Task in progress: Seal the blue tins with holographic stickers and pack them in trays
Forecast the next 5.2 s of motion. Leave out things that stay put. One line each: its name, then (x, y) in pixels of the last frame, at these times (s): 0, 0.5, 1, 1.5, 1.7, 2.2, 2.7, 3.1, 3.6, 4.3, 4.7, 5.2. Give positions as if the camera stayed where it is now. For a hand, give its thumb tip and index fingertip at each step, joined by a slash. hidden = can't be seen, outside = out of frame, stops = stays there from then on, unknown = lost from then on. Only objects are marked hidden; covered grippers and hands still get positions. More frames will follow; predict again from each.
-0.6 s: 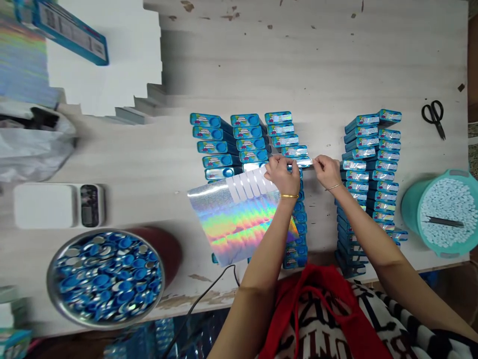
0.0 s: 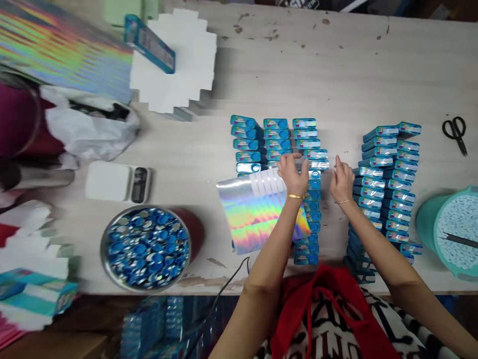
holographic sticker strip: hidden (246, 184) (243, 195) (278, 204) (308, 190) (314, 174) (309, 174) (309, 181) stops
holographic sticker strip: hidden hidden hidden hidden hidden hidden hidden hidden (235, 191) (290, 209) (313, 186) (312, 184)
left hand: (302, 160)/(297, 156) (245, 180)/(250, 177) (246, 198)/(247, 199) (270, 201)/(262, 206) (296, 188)/(292, 192) (305, 173)/(303, 175) (307, 171)/(293, 164) (236, 178)/(239, 170) (238, 192)/(244, 192) (278, 203)/(273, 206) (305, 183)/(303, 186) (305, 182)/(291, 174)
right hand: (328, 170)/(328, 156) (266, 184)/(257, 176) (266, 183)/(257, 176) (290, 201)/(292, 208) (317, 188)/(319, 198) (323, 172)/(323, 180) (325, 187)/(317, 176) (273, 185)/(266, 175) (257, 185)/(250, 179) (298, 204)/(303, 211) (324, 184)/(326, 191) (322, 189)/(316, 184)

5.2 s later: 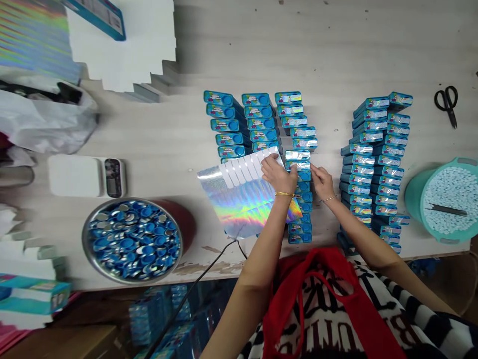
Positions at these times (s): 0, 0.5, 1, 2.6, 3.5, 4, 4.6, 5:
holographic sticker sheet: (245, 192) (255, 195) (254, 194) (246, 195) (254, 193) (246, 198) stops
holographic sticker strip: hidden hidden (215, 178) (301, 176) (300, 185) stops
holographic sticker strip: hidden hidden hidden hidden (209, 180) (185, 227) (301, 205) (305, 190)
left hand: (294, 163)/(279, 156) (211, 167)/(215, 159) (216, 176)/(221, 175) (297, 175)/(283, 169) (210, 174)/(215, 172) (172, 231)/(167, 238) (291, 202)/(283, 205) (296, 187)/(295, 191)
right hand: (312, 170)/(306, 165) (251, 170)/(242, 160) (234, 174)/(229, 164) unknown

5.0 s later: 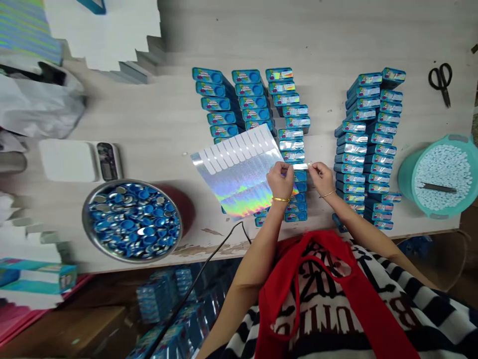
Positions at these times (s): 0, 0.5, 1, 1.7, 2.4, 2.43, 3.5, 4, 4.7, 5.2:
holographic sticker sheet: (239, 172) (239, 172) (239, 172) (255, 171) (241, 172) (241, 172) (241, 172) (241, 172) (250, 173) (234, 230)
holographic sticker strip: hidden hidden hidden (206, 159) (219, 201) (230, 203) (302, 176) (299, 176) hidden hidden
left hand: (291, 166)/(290, 170) (291, 166)/(285, 163) (266, 158)/(260, 153) (200, 154)/(207, 153) (200, 208)/(195, 214) (214, 208)/(209, 213) (293, 177)/(292, 179) (290, 176)/(285, 171) (219, 177)/(209, 178) (176, 231)/(177, 222)
right hand: (309, 165)/(311, 173) (306, 166)/(305, 167) (306, 161)/(301, 151) (208, 150)/(207, 148) (235, 184)/(236, 191) (243, 192)/(246, 197) (310, 176)/(310, 182) (310, 183)/(303, 174) (277, 161)/(283, 149) (287, 197)/(296, 167)

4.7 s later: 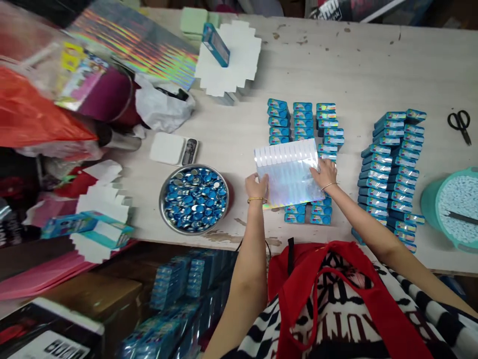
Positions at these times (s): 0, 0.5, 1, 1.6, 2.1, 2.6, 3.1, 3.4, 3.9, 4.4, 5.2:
holographic sticker sheet: (290, 174) (284, 204) (265, 312) (249, 288) (256, 247) (279, 242) (280, 235) (288, 210) (284, 190) (281, 176) (280, 174)
left hand: (265, 174)/(257, 173) (242, 199)/(239, 196) (237, 299)/(245, 279) (185, 284)/(193, 271) (165, 240)/(171, 233) (226, 236)/(221, 233) (248, 215)/(243, 214) (274, 200)/(270, 187) (283, 172)/(281, 173) (304, 152)/(307, 153) (310, 182)/(303, 186)
right hand: (311, 167)/(317, 160) (325, 189)/(332, 169) (231, 303)/(220, 255) (230, 284)/(220, 229) (301, 209)/(311, 167) (265, 234)/(270, 210) (275, 219)/(293, 216) (289, 199)/(302, 200) (301, 165)/(311, 169) (305, 147)/(311, 157) (337, 162)/(322, 169)

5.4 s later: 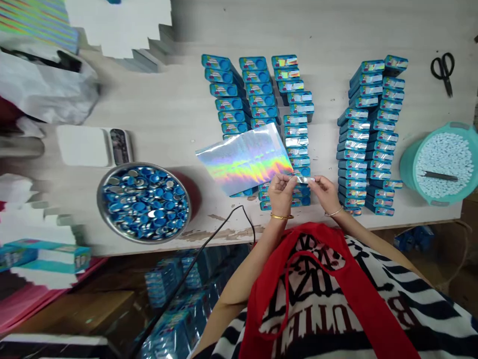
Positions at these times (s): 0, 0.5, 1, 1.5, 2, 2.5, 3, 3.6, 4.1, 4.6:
holographic sticker strip: hidden hidden hidden hidden hidden (270, 136) (304, 186) (304, 182) (301, 181) hidden
left hand: (295, 176)/(288, 181) (298, 173)/(297, 177) (298, 172)/(294, 170) (290, 169)/(290, 162) (260, 131)/(264, 127) (271, 143)/(271, 146) (294, 185)/(285, 189) (295, 183)/(293, 185) (294, 183)/(286, 181) (256, 123)/(259, 119)
right hand: (313, 178)/(309, 182) (314, 170)/(315, 177) (313, 171)/(311, 168) (310, 161)/(309, 146) (273, 125)/(275, 132) (274, 121)/(274, 128) (316, 181)/(306, 184) (312, 181)/(312, 186) (312, 188)/(306, 182) (277, 146)/(270, 132)

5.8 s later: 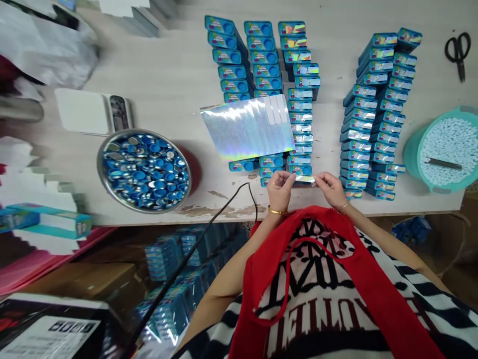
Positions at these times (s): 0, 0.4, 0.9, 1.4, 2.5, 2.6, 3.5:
holographic sticker strip: hidden hidden hidden hidden (261, 109) (263, 123) (305, 185)
left hand: (296, 172)/(289, 177) (299, 175)/(293, 177) (298, 170)/(296, 172) (299, 169)/(284, 163) (267, 115)/(265, 120) (268, 130)/(264, 136) (298, 183)/(296, 185)
right hand: (314, 178)/(313, 185) (312, 177)/(312, 180) (313, 169)/(314, 175) (314, 176)/(310, 169) (276, 122)/(268, 112) (273, 121)/(269, 112) (314, 184)/(317, 187)

